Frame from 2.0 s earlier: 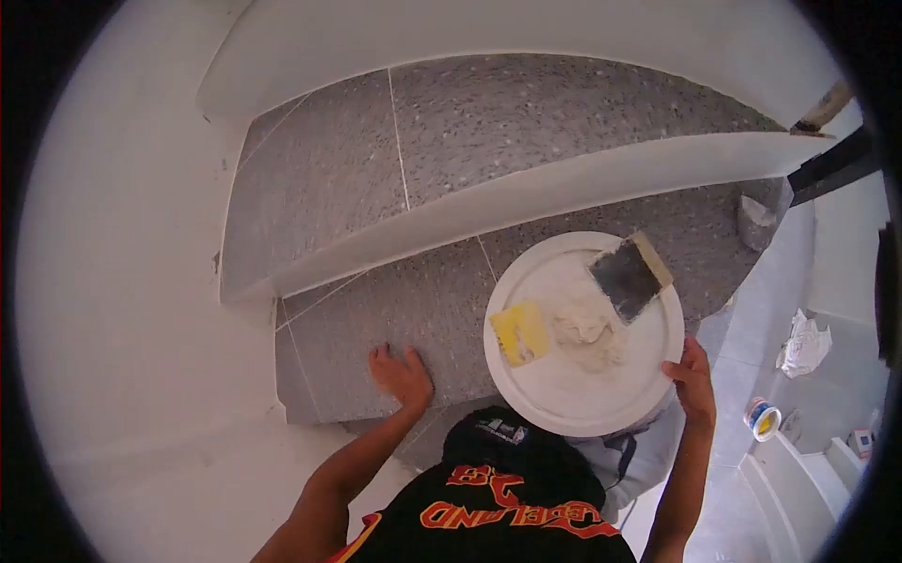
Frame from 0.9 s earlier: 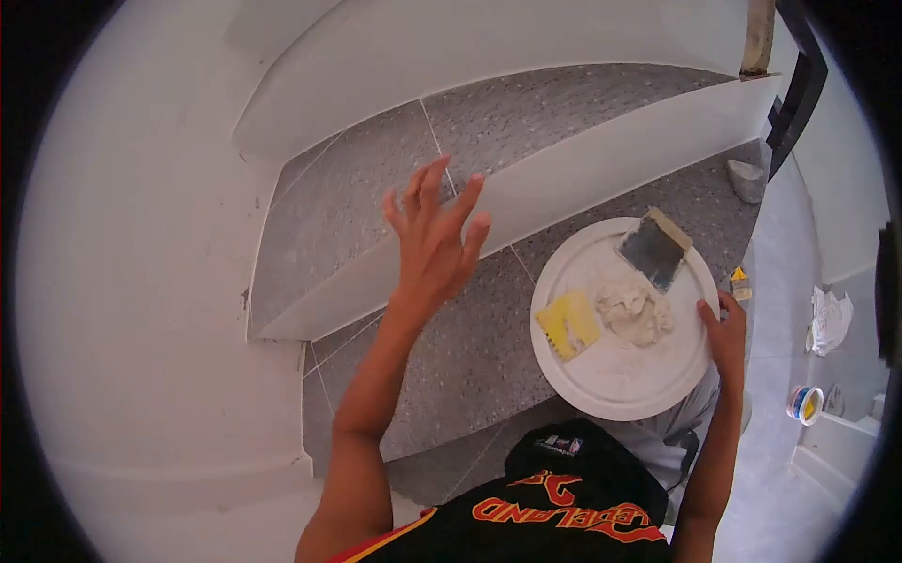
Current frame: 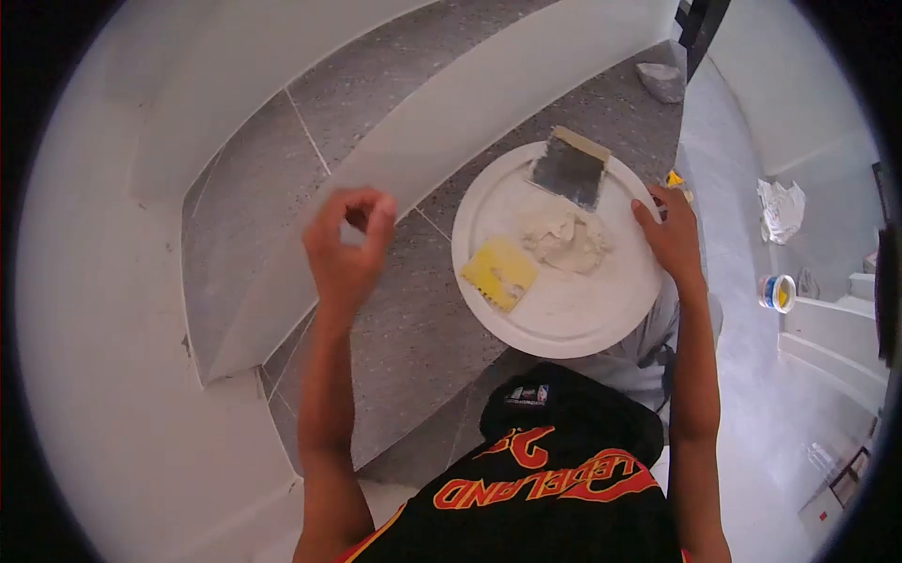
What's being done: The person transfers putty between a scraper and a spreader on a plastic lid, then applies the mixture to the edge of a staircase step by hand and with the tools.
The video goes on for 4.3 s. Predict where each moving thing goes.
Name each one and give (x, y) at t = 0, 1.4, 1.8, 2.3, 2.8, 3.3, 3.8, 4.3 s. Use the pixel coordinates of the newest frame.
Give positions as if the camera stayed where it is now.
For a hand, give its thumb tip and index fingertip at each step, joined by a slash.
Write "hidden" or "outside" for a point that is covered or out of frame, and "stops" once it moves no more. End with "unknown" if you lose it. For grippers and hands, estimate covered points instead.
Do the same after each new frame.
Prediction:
metal scraper with wooden grip: (571, 167) (448, 242) (467, 285) (474, 282) (467, 280) (470, 280) (485, 265) (545, 269)
yellow plastic spreader: (500, 273) (640, 268) (613, 260) (618, 285) (613, 271) (606, 264) (633, 252) (597, 266)
left hand: (387, 196)/(375, 202) (416, 233)/(425, 205) (436, 292)/(448, 263) (442, 293)/(448, 265) (436, 290)/(445, 262) (438, 291)/(445, 262) (456, 283)/(460, 262) (542, 311)/(519, 279)
right hand: (641, 204)/(653, 185) (663, 285)/(652, 269) (639, 273)/(622, 255) (641, 302)/(637, 291) (631, 291)/(635, 287) (626, 285)/(618, 276) (647, 266)/(632, 256) (621, 284)/(587, 265)

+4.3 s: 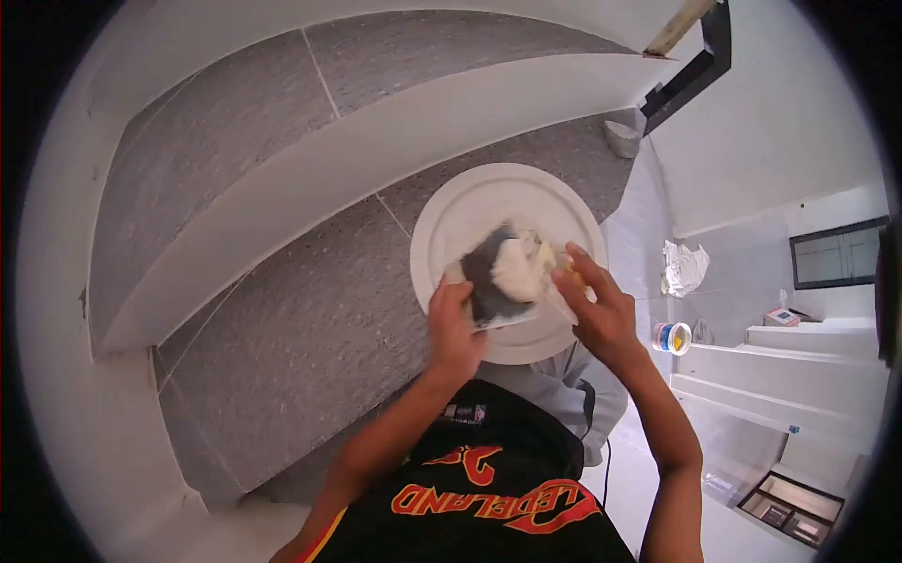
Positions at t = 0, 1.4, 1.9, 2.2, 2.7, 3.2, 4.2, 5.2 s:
metal scraper with wooden grip: (492, 277) (428, 282) (447, 281) (504, 282) (490, 255) (489, 287) (465, 287) (467, 291)
yellow plastic spreader: (560, 273) (545, 270) (585, 279) (554, 283) (554, 304) (615, 285) (586, 291) (550, 293)
lump of white putty: (519, 267) (450, 273) (473, 280) (526, 277) (518, 254) (612, 272) (530, 273) (493, 288)
left hand: (484, 317)/(469, 282) (403, 293)/(404, 276) (423, 297)/(421, 277) (495, 305)/(478, 276) (472, 276)/(467, 260) (471, 306)/(482, 301) (435, 285)/(445, 260) (433, 274)/(434, 252)
right hand: (578, 291)/(559, 267) (564, 288)/(557, 278) (589, 288)/(579, 275) (570, 306)/(551, 284) (560, 318)/(549, 304) (619, 298)/(605, 264) (571, 308)/(570, 284) (565, 322)/(551, 305)

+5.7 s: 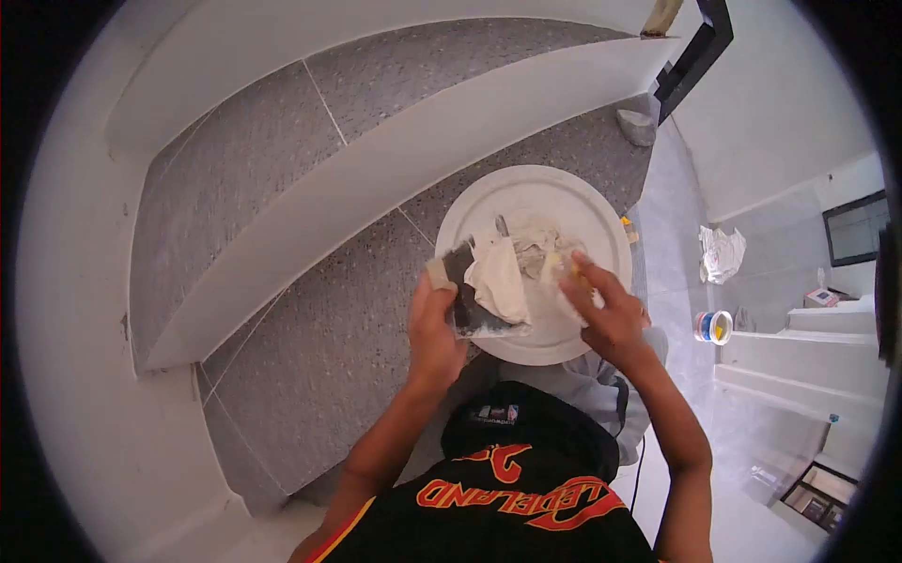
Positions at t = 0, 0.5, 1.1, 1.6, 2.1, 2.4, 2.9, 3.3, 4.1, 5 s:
white round plastic lid: (534, 262) (534, 262) (534, 262) (534, 262) (534, 262) (534, 262) (523, 268) (433, 326) (329, 358) (329, 358)
metal scraper with wooden grip: (479, 286) (495, 251) (519, 271) (518, 326) (481, 327) (510, 355) (469, 372) (392, 413) (306, 397) (286, 362)
yellow plastic spreader: (567, 279) (576, 304) (568, 312) (639, 330) (650, 301) (627, 305) (609, 324) (533, 366) (378, 405) (441, 352)
lump of white putty: (499, 279) (532, 244) (557, 264) (603, 321) (504, 333) (535, 368) (496, 388) (422, 426) (323, 407) (290, 362)
left hand: (447, 281)/(453, 254) (476, 269)/(472, 259) (507, 297)/(498, 276) (488, 317)/(493, 289) (435, 326)/(441, 295) (475, 358)/(477, 317) (427, 375)/(425, 331) (352, 416)/(351, 370) (283, 415)/(273, 379) (275, 378)/(270, 344)
right hand: (590, 305)/(570, 278) (586, 315)/(575, 299) (579, 321)/(567, 303) (604, 335)/(612, 315) (657, 305)/(653, 293) (638, 304)/(628, 290) (604, 321)/(600, 309) (531, 365)/(529, 354) (379, 404)/(376, 400) (454, 369)/(441, 348)

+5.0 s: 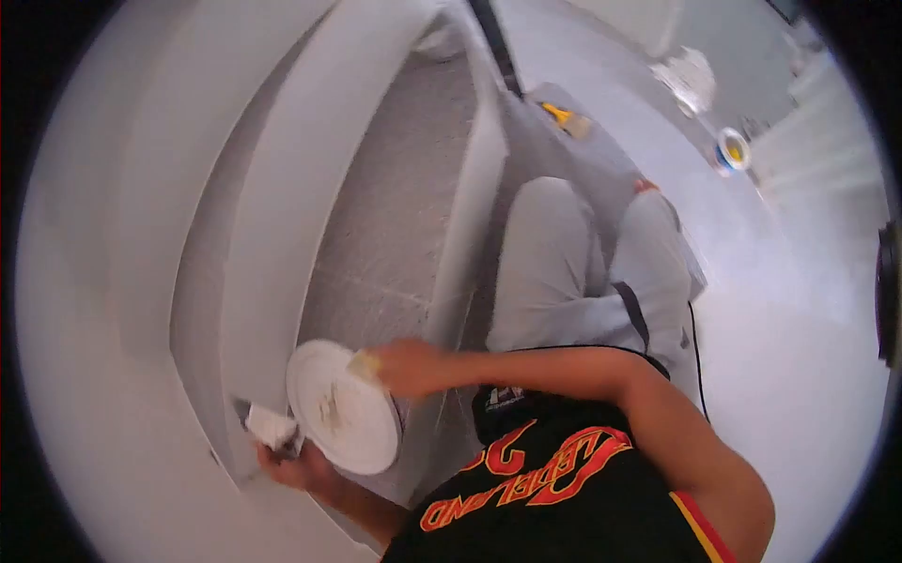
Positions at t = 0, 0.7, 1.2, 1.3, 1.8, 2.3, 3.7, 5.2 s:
metal scraper with wooden grip: (268, 426) (308, 459) (322, 452) (320, 452) (322, 452) (317, 453) (287, 396) (319, 348)
yellow plastic spreader: (366, 367) (320, 398) (311, 414) (321, 403) (314, 417) (325, 415) (323, 377) (324, 309)
lump of white putty: (271, 425) (313, 452) (325, 444) (324, 444) (324, 444) (319, 445) (293, 373) (322, 340)
left hand: (259, 439)/(257, 419) (306, 476)/(296, 467) (318, 468)/(311, 461) (318, 468)/(311, 462) (318, 467)/(312, 461) (315, 470)/(308, 463) (298, 417)/(287, 408) (306, 366)/(301, 344)
right hand: (383, 376)/(369, 363) (323, 389)/(313, 394) (317, 409)/(321, 404) (337, 407)/(340, 403) (320, 410)/(322, 408) (338, 412)/(337, 412) (327, 385)/(326, 375) (334, 328)/(323, 304)

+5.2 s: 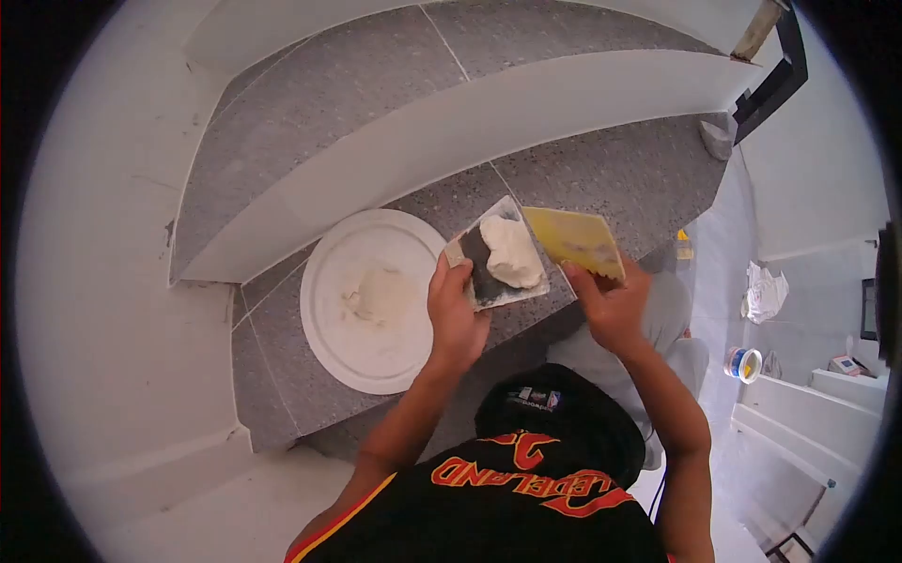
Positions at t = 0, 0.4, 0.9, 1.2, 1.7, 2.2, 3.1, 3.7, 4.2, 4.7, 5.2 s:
metal scraper with wooden grip: (499, 255) (500, 249) (618, 192) (591, 171) (578, 164) (554, 171) (606, 164) (647, 249) (606, 327) stops
yellow plastic spreader: (575, 242) (614, 244) (800, 341) (787, 347) (779, 322) (786, 304) (738, 252) (736, 257) (710, 288) (688, 299) (679, 298)
lump of white putty: (512, 252) (501, 253) (622, 193) (592, 171) (578, 166) (554, 171) (609, 165) (661, 254) (613, 332) stops
left hand: (467, 257)/(472, 230) (461, 251)/(468, 222) (605, 180)/(608, 164) (590, 182)/(583, 162) (586, 169)/(568, 148) (561, 159)/(540, 152) (601, 155)/(597, 151) (628, 251)/(627, 228) (581, 323)/(575, 305) stops
right hand: (569, 266)/(574, 236) (631, 273)/(624, 238) (797, 350)/(801, 344) (786, 354)/(787, 354) (780, 329)/(781, 325) (787, 310)/(787, 305) (742, 259)/(740, 254) (738, 268)/(735, 252) (714, 298)/(711, 281) (691, 306)/(691, 296) (681, 307)/(678, 295)

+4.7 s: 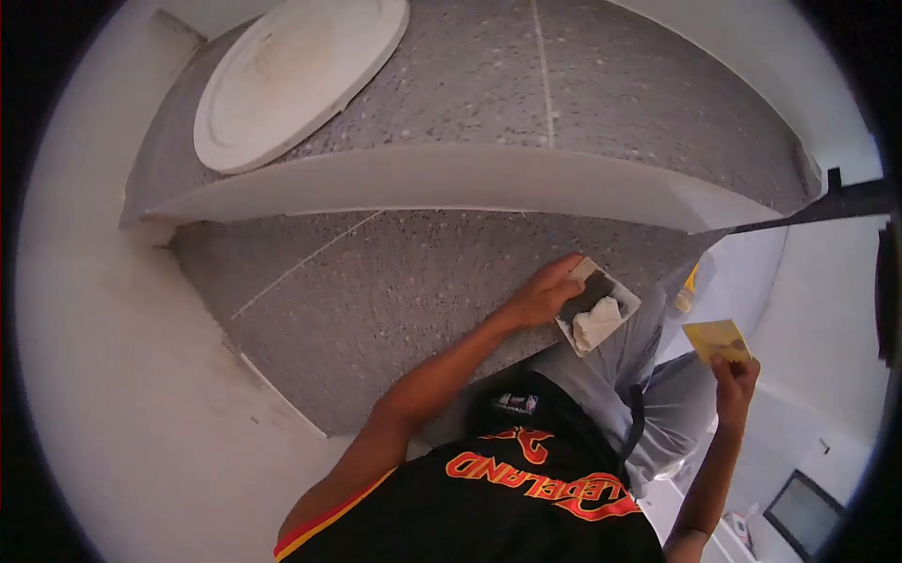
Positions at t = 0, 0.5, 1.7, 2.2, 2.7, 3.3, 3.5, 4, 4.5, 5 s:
metal scraper with wooden grip: (596, 305) (593, 302) (580, 319) (581, 321) (450, 303) (435, 306) stops
yellow plastic spreader: (716, 342) (702, 336) (677, 357) (640, 353) (616, 271) (594, 230) (600, 227) (627, 235) (646, 244) (669, 249)
lump of white putty: (598, 324) (597, 322) (592, 320) (599, 325) (462, 301) (448, 309) (447, 309) (444, 305) stops
left hand: (579, 279)/(586, 256) (575, 285)/(581, 253) (544, 319)/(546, 301) (553, 312)/(560, 287) (421, 312)/(420, 285) (407, 319)/(403, 285) stops
right hand: (717, 353)/(719, 342) (700, 348)/(700, 332) (695, 364)/(688, 353) (666, 360)/(653, 351) (650, 289)/(635, 273) (609, 253)/(603, 237) (640, 253)/(623, 235) (657, 248)/(643, 237) (668, 259)/(659, 248) (677, 266)/(675, 253)

